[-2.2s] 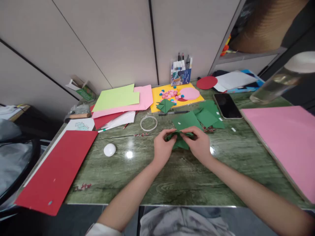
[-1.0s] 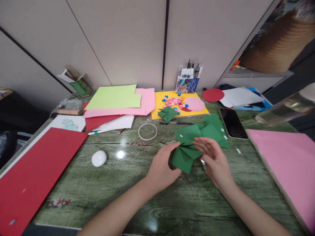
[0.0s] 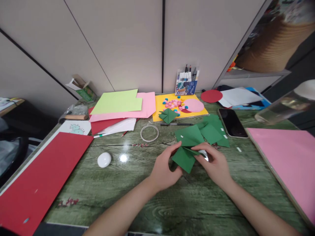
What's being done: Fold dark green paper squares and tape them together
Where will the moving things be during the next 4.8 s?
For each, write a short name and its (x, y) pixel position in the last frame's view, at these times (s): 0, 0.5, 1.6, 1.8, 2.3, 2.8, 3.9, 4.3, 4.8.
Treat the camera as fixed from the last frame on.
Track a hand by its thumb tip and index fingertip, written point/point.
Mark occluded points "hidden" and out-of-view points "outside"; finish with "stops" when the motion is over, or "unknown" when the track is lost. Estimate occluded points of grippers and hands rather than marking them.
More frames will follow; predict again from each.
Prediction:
folded dark green paper assembly: (185, 157) (181, 156) (191, 163) (192, 165) (187, 159) (187, 159) (186, 160) (171, 142) (171, 142)
thin white tape roll: (149, 133) (149, 133) (149, 133) (149, 133) (149, 133) (149, 133) (149, 133) (150, 133) (162, 137)
left hand: (180, 167)/(182, 144) (174, 160)/(180, 153) (181, 160)/(179, 147) (182, 162)/(180, 151) (176, 153)/(175, 147) (175, 153)/(175, 146) (183, 160)/(181, 151) (154, 140)/(152, 133) (166, 145)/(167, 144)
right hand: (195, 154)/(192, 151) (195, 153)/(192, 151) (201, 150)/(205, 154) (200, 150)/(203, 155) (193, 154)/(188, 149) (192, 155)/(191, 154) (189, 162)/(184, 151) (198, 146)/(202, 144) (199, 155)/(196, 151)

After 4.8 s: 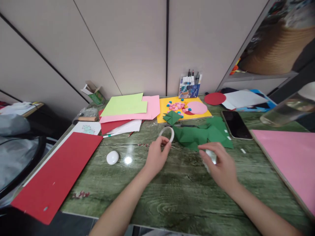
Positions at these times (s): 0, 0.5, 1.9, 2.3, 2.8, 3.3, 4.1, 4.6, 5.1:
folded dark green paper assembly: (184, 137) (184, 137) (184, 137) (184, 137) (184, 137) (191, 151) (191, 156) stops
thin white tape roll: (166, 136) (179, 150) (179, 157) (191, 173) (154, 132) (161, 147) stops
small white piece of tape: hidden hidden hidden hidden (191, 134) (208, 124) (200, 130) (199, 130) (198, 133)
left hand: (170, 144)/(171, 144) (188, 163)/(188, 161) (188, 168)/(188, 168) (196, 182)/(198, 183) (155, 133)/(155, 133) (172, 146)/(177, 140) (187, 163)/(185, 154) (186, 156)/(183, 156) (189, 159)/(180, 160)
right hand: (201, 153)/(199, 149) (194, 158)/(191, 155) (196, 163)/(197, 165) (201, 156)/(202, 157) (190, 150)/(191, 134) (205, 145)/(209, 125) (195, 155)/(202, 130) (196, 153)/(200, 131) (194, 156)/(198, 134)

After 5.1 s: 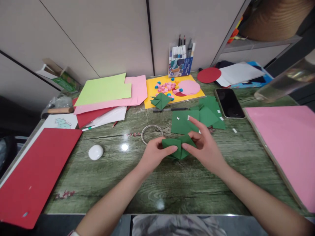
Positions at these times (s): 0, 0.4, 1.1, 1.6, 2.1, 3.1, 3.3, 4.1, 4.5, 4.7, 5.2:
folded dark green paper assembly: (179, 146) (177, 147) (177, 148) (176, 149) (176, 153) (177, 151) (177, 150) (182, 149) (181, 147) (180, 143) (178, 142)
small white piece of tape: (188, 118) (187, 119) (188, 120) (186, 122) (183, 123) (185, 121) (187, 120) (191, 120) (193, 119) (186, 145) (178, 145)
left hand: (178, 148)/(169, 149) (179, 149)/(168, 145) (181, 153)/(175, 140) (180, 153)/(175, 145) (182, 158)/(178, 146) (176, 149)/(174, 144) (173, 148)/(173, 143) (173, 154)/(177, 156) (170, 154)/(175, 158) (170, 151)/(173, 154) (170, 149)/(172, 152)
right hand: (183, 143)/(189, 119) (184, 144)/(188, 120) (186, 142)/(189, 121) (183, 144)/(186, 122) (181, 147)/(183, 124) (183, 143)/(185, 122) (185, 140)/(188, 121) (186, 141)/(192, 121) (188, 141)/(195, 120) (191, 146)/(187, 147) (187, 147)/(180, 146)

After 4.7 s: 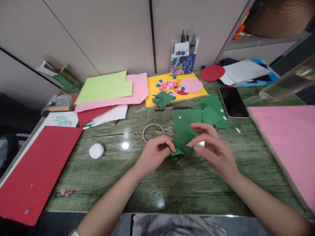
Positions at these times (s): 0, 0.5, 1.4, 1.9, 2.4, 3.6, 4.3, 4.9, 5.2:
folded dark green paper assembly: (183, 142) (182, 141) (181, 144) (178, 143) (177, 143) (174, 144) stops
small white piece of tape: (188, 145) (180, 145) (178, 149) (179, 148) (178, 149) (175, 149) (176, 147) stops
left hand: (171, 150)/(175, 153) (172, 149)/(174, 152) (176, 146)/(167, 153) (175, 145)/(173, 143) (173, 144)/(173, 141) (174, 150)/(171, 137) (174, 147)/(166, 134) (172, 145)/(164, 135) (173, 146)/(164, 135)
right hand: (194, 146)/(190, 146) (190, 146)/(182, 146) (189, 153)/(179, 150) (188, 152)/(179, 150) (187, 152)/(178, 149) (188, 153)/(177, 150) (188, 151)/(177, 149) (185, 151)/(176, 146) (186, 151)/(177, 146)

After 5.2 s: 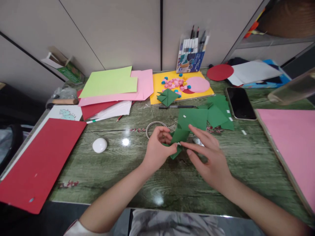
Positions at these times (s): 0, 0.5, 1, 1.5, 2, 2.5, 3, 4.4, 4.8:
small white piece of tape: (179, 144) (175, 139) (181, 145) hidden hidden hidden hidden (183, 145) (182, 147)
left hand: (178, 144)/(169, 133) (175, 139)/(165, 130) (181, 145)/(172, 134) (184, 151)/(177, 137) (185, 153)/(176, 140) (185, 150)/(176, 140) (184, 150)/(176, 140) (181, 146)/(175, 136) (181, 146)/(176, 138)
right hand: (191, 150)/(182, 144) (198, 144)/(195, 137) (189, 146)/(193, 148) (189, 146)/(191, 149) (187, 149)/(189, 151) (188, 146)/(191, 149) (187, 148)/(190, 150) (191, 146)/(194, 146) (189, 150)/(184, 147)

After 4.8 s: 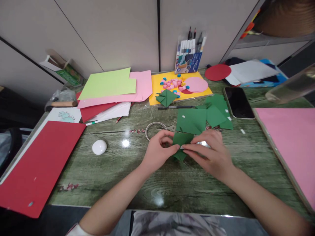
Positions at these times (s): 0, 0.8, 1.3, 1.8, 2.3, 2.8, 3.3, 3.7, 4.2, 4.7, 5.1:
folded dark green paper assembly: (182, 145) (183, 149) (183, 148) (183, 148) (183, 148) (183, 148) (183, 147) (183, 148) (183, 145) (175, 135) (178, 136)
left hand: (181, 146)/(175, 138) (182, 148)/(177, 142) (182, 148)/(176, 142) (182, 147)/(175, 142) (182, 147)/(176, 142) (181, 147)/(175, 142) (182, 147)/(175, 143) (182, 147)/(176, 142) (181, 148)/(176, 143) (173, 137)/(169, 135) (176, 139)/(169, 135)
right hand: (188, 150)/(184, 147) (188, 149)/(188, 150) (187, 149)/(188, 149) (188, 150)/(187, 149) (188, 149)/(188, 150) (189, 149)/(188, 150) (189, 150)/(187, 150) (189, 149)/(188, 149) (186, 146)/(188, 148) (198, 139)/(199, 140) (207, 128)/(210, 128)

